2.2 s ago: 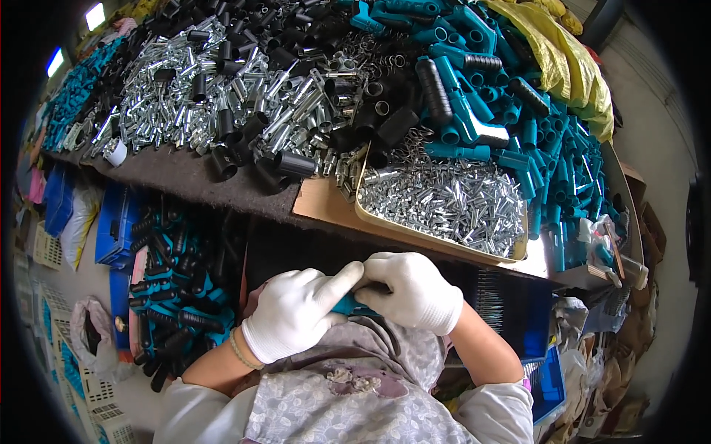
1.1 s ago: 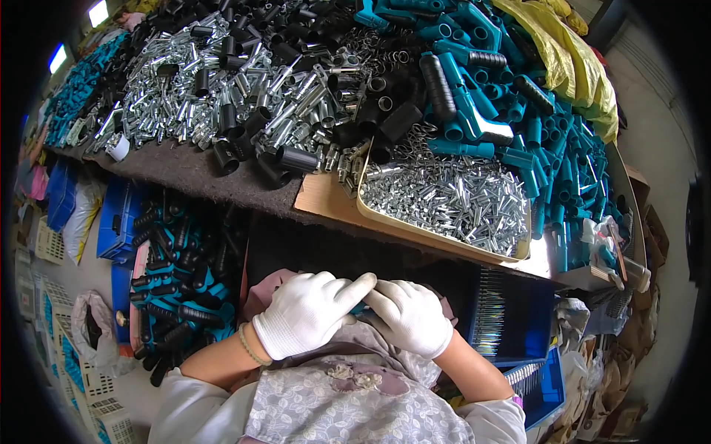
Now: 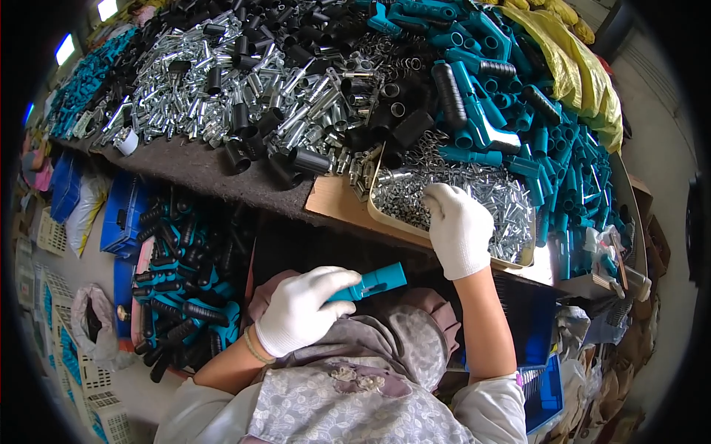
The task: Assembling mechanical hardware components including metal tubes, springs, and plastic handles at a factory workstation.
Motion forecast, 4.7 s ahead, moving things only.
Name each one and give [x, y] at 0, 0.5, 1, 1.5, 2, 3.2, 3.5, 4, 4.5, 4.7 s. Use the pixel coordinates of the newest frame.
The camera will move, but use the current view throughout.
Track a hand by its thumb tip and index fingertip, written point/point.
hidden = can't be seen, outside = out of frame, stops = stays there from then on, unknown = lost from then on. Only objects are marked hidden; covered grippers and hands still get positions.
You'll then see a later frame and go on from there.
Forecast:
teal barrel with metal tube end: [364, 285] [350, 260] [367, 271] [322, 266] [260, 260] [361, 335] [368, 332] [379, 326] [381, 320] [390, 322]
black plastic sleeve: [310, 162] [310, 162] [310, 162] [310, 162] [285, 147] [406, 306] [412, 304] [416, 303] [388, 314] [398, 321]
left hand: [351, 307]/[355, 279] [341, 276]/[346, 255] [357, 290]/[364, 258] [298, 272]/[336, 256] [241, 261]/[268, 245] [366, 319]/[371, 321] [372, 323]/[380, 316] [382, 325]/[383, 308] [390, 336]/[383, 302] [402, 347]/[393, 309]
right hand: [427, 199]/[428, 198] [391, 255]/[400, 249] [371, 273]/[392, 263] [356, 243]/[357, 230] [289, 165]/[298, 150] [425, 309]/[413, 274] [440, 309]/[420, 270] [430, 311]/[425, 274] [400, 322]/[407, 286] [481, 297]/[481, 284]

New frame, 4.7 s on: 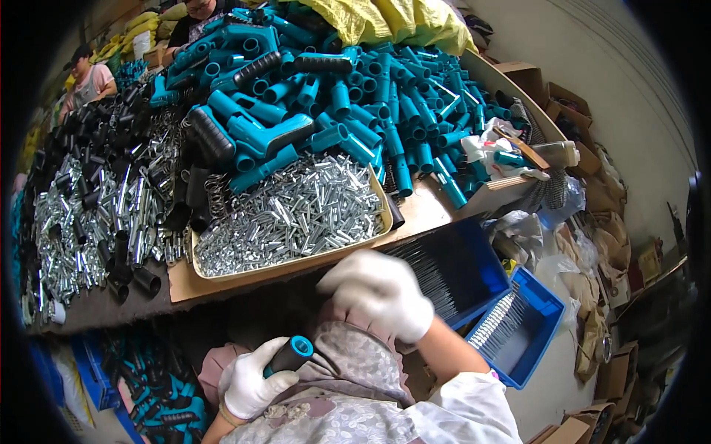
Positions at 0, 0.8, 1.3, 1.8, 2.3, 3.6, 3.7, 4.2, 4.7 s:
teal barrel with metal tube end: [284, 359] [282, 352] [285, 363] [284, 354] [274, 354] [254, 369] [257, 373] [248, 401] [242, 384]
black plastic sleeve: [289, 355] [288, 347] [303, 351] [294, 346] [286, 342] [267, 354] [273, 356] [273, 382] [261, 372]
teal pistol handle with black grip: [322, 63] [322, 63] [322, 63] [322, 63] [322, 63] [296, 273] [291, 315] [302, 349] [308, 355]
metal coil spring: hidden hidden hidden [325, 318] [317, 316] [289, 329] hidden hidden hidden
left hand: [303, 377]/[288, 344] [304, 370]/[285, 337] [316, 371]/[300, 333] [316, 371]/[293, 325] [303, 364]/[284, 321] [286, 377]/[263, 338] [287, 379]/[266, 340] [272, 401]/[284, 370] [262, 390]/[252, 356]
right hand: [339, 298]/[331, 285] [428, 151]/[434, 150] [313, 322]/[312, 327] [406, 195]/[413, 195] [336, 178]/[337, 169] [329, 257]/[289, 265] [320, 277]/[288, 306] [316, 365]/[289, 371] [305, 368]/[283, 351]

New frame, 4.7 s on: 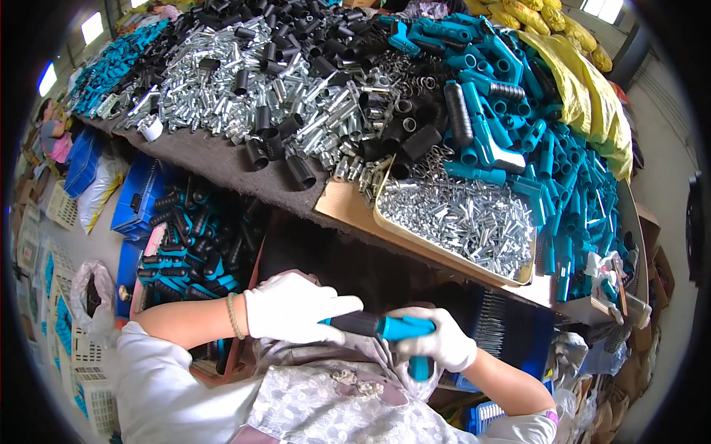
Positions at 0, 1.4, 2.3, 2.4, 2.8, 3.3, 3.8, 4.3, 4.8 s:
teal barrel with metal tube end: [324, 321] hidden [306, 278] [331, 248] [417, 287] [383, 287] [375, 294] [394, 280] [389, 300]
black plastic sleeve: [355, 323] [322, 280] [354, 334] [368, 322] [394, 323] hidden hidden hidden hidden
teal pistol handle with black grip: [413, 336] [379, 277] [390, 367] [396, 362] [376, 341] [399, 352] [426, 338] [453, 322] [455, 331]
metal nozzle fitting: hidden hidden hidden hidden hidden [326, 160] [348, 246] [363, 233] [354, 264]
left hand: [341, 338]/[353, 304] [338, 293]/[329, 279] [342, 315]/[342, 307] [366, 293]/[375, 284] [351, 182]/[343, 163] [314, 168]/[319, 146] [361, 258]/[375, 253] [380, 242]/[388, 238] [366, 281]/[365, 264]
right hand: [400, 344]/[384, 318] [401, 342]/[393, 313] [354, 320]/[346, 321] [386, 299]/[345, 311] [428, 302]/[384, 258] [371, 297]/[373, 270] [368, 305]/[367, 291] [382, 283]/[393, 261] [378, 311]/[380, 287]

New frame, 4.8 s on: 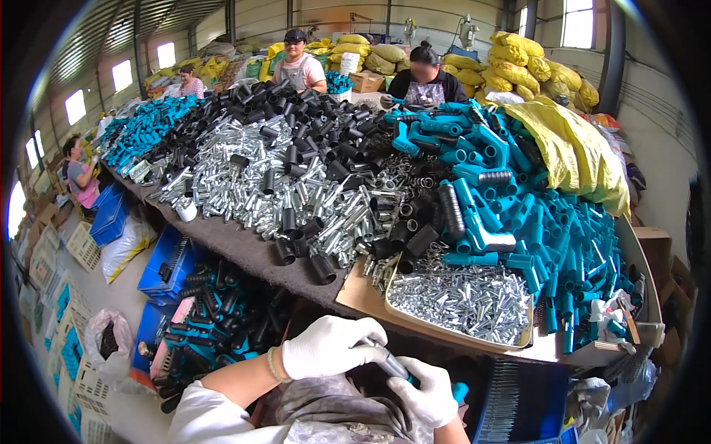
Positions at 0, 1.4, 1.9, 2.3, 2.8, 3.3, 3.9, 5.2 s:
teal barrel with metal tube end: [400, 372] [388, 389] [387, 389] [391, 389] [388, 389] [390, 383] [433, 381] hidden
teal pistol handle with black grip: [458, 393] [455, 399] [455, 392] [454, 391] [452, 390] [454, 384] [338, 389] [379, 389]
metal nozzle fitting: [369, 343] [354, 366] [350, 371] [355, 374] [362, 378] [353, 362] [495, 356] hidden
left hand: [379, 357]/[377, 343] [360, 380]/[365, 359] [353, 389]/[358, 372] [358, 384]/[364, 374] [367, 384]/[377, 366] [364, 380]/[369, 350] [343, 410]/[361, 376] [382, 388]/[375, 377]
right hand: [390, 381]/[392, 362] [381, 397]/[381, 381] [380, 400]/[380, 381] [382, 398]/[381, 382] [377, 398]/[377, 381] [379, 392]/[383, 372] [519, 352]/[495, 351] [372, 375]/[374, 368]

